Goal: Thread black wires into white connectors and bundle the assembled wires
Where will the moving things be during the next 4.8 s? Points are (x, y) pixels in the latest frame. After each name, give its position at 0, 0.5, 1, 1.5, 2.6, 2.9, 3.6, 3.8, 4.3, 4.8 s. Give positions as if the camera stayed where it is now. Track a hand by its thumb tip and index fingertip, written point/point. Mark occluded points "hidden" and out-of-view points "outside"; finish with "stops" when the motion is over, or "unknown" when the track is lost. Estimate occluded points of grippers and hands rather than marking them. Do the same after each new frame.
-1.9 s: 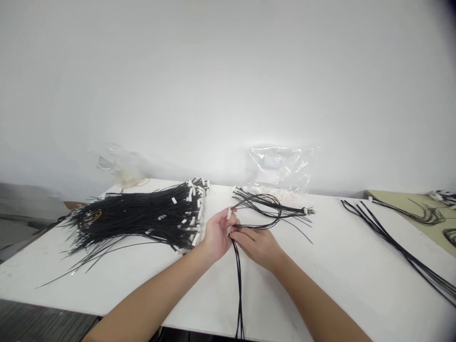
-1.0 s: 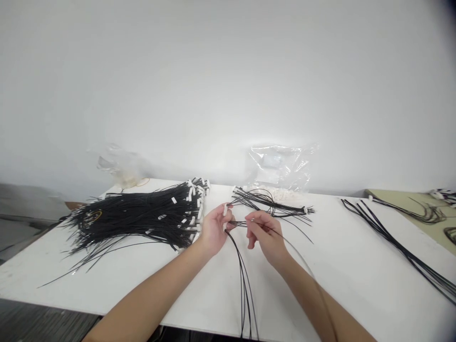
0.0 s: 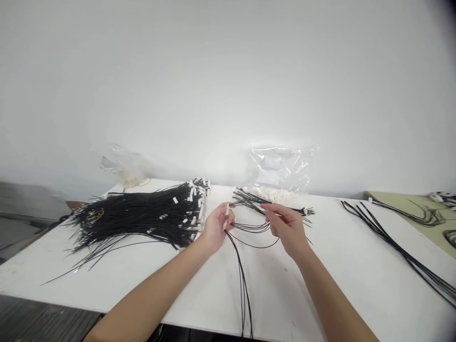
black wire harness with white connectors: (242, 227) (242, 229) (242, 229) (243, 232) (242, 236) (242, 236) (237, 230) stops
left hand: (228, 207)/(234, 207) (231, 209)/(236, 208) (231, 210)/(237, 209) (234, 211)/(239, 211) (238, 214)/(243, 214) (238, 214)/(243, 215) (232, 208)/(235, 209) stops
right hand: (268, 212)/(263, 207) (256, 220)/(252, 218) (255, 222)/(250, 219) (252, 225)/(249, 223) (251, 226)/(249, 229) (250, 227)/(249, 230) (248, 228)/(243, 230) (243, 236)/(237, 241) (243, 236)/(236, 243) (243, 233)/(235, 238)

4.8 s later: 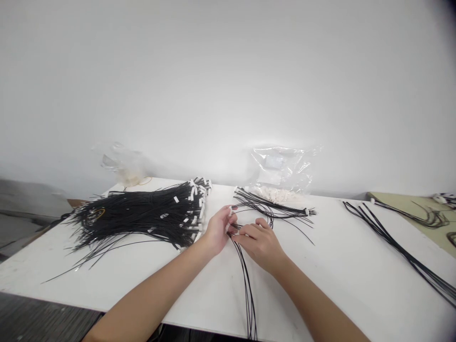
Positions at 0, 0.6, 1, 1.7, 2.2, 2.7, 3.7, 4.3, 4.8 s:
black wire harness with white connectors: (239, 228) (239, 230) (244, 229) (244, 230) (243, 231) (243, 232) (244, 236) stops
left hand: (233, 209)/(236, 210) (233, 210)/(236, 211) (232, 210)/(236, 211) (233, 209)/(235, 210) (235, 209)/(238, 207) (236, 209)/(239, 206) (238, 211)/(244, 209) (240, 212)/(246, 212) (240, 213)/(246, 213)
right hand: (244, 233)/(236, 238) (244, 231)/(237, 231) (288, 199)/(285, 199) (304, 195)/(299, 190) (255, 224)/(260, 232) (255, 222)/(260, 231) (255, 223)/(251, 222) stops

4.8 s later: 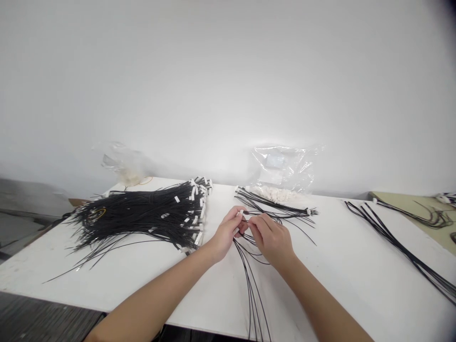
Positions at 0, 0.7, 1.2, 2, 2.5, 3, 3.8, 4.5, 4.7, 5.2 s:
black wire harness with white connectors: (245, 237) (241, 224) (241, 222) (242, 226) (243, 227) (243, 232) (244, 236) stops
left hand: (241, 213)/(248, 213) (227, 203)/(230, 205) (227, 202)/(231, 204) (228, 203)/(230, 205) (228, 203)/(231, 206) (235, 207)/(238, 207) (237, 209)/(242, 207) (236, 208)/(243, 206) (237, 208)/(243, 207) (239, 210)/(244, 213)
right hand: (254, 224)/(252, 225) (250, 233)/(248, 238) (246, 235)/(242, 243) (269, 216)/(268, 215) (335, 195)/(319, 199) (253, 226)/(251, 228) (257, 223)/(255, 228) (256, 227)/(254, 231) stops

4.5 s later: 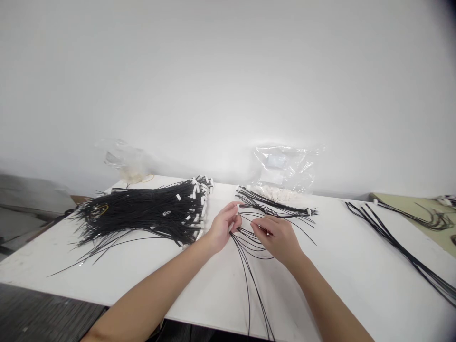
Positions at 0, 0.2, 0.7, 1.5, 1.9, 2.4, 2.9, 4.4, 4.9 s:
left hand: (238, 207)/(244, 204) (238, 207)/(245, 206) (240, 209)/(246, 211) (240, 210)/(246, 211) (241, 210)/(247, 211) (244, 211)/(248, 213) (237, 207)/(242, 208) (234, 205)/(238, 208) (233, 205)/(237, 208)
right hand: (257, 226)/(255, 230) (257, 227)/(254, 230) (258, 226)/(256, 229) (257, 225)/(255, 228) (258, 226)/(256, 231) (257, 226)/(259, 234) (257, 223)/(254, 217) (283, 206)/(283, 203) (316, 195)/(312, 195)

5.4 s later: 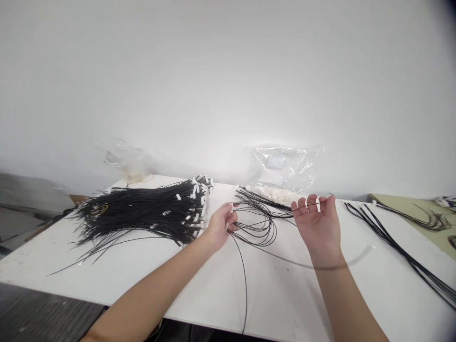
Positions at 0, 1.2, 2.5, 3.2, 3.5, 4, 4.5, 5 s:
black wire harness with white connectors: (247, 230) (248, 238) stops
left hand: (233, 205)/(238, 207) (241, 211)/(247, 209) (241, 211)/(245, 209) (242, 210)/(246, 210) stops
right hand: (333, 196)/(321, 201) (258, 217)/(257, 224) (261, 223)/(257, 227) (262, 221)/(263, 229) (262, 221)/(263, 228) (265, 222)/(264, 232) stops

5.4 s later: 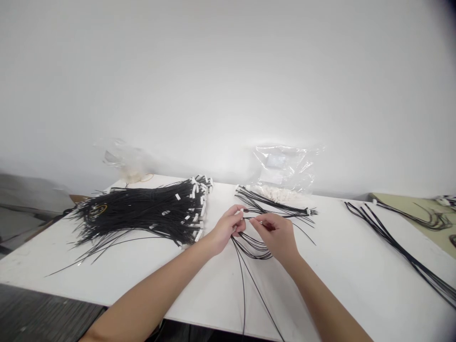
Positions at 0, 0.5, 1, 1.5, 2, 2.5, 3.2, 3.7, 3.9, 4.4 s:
black wire harness with white connectors: (247, 241) (247, 243) (247, 243) (248, 244) (244, 233) (240, 220) (243, 224) (244, 226) (244, 228) (245, 230)
left hand: (243, 212)/(246, 212) (243, 212)/(248, 212) (244, 213)/(249, 213) (245, 214)/(249, 214) (236, 204)/(240, 205) (225, 197)/(226, 201) (228, 199)/(229, 202) (232, 201)/(234, 200) (233, 202)/(236, 200) (233, 203)/(239, 201)
right hand: (255, 221)/(256, 226) (253, 223)/(255, 228) (253, 222)/(256, 228) (253, 222)/(255, 229) (256, 220)/(255, 211) (250, 235)/(243, 243) (296, 200)/(293, 200) (275, 208)/(275, 209) (259, 216)/(262, 221) (257, 217)/(259, 222)

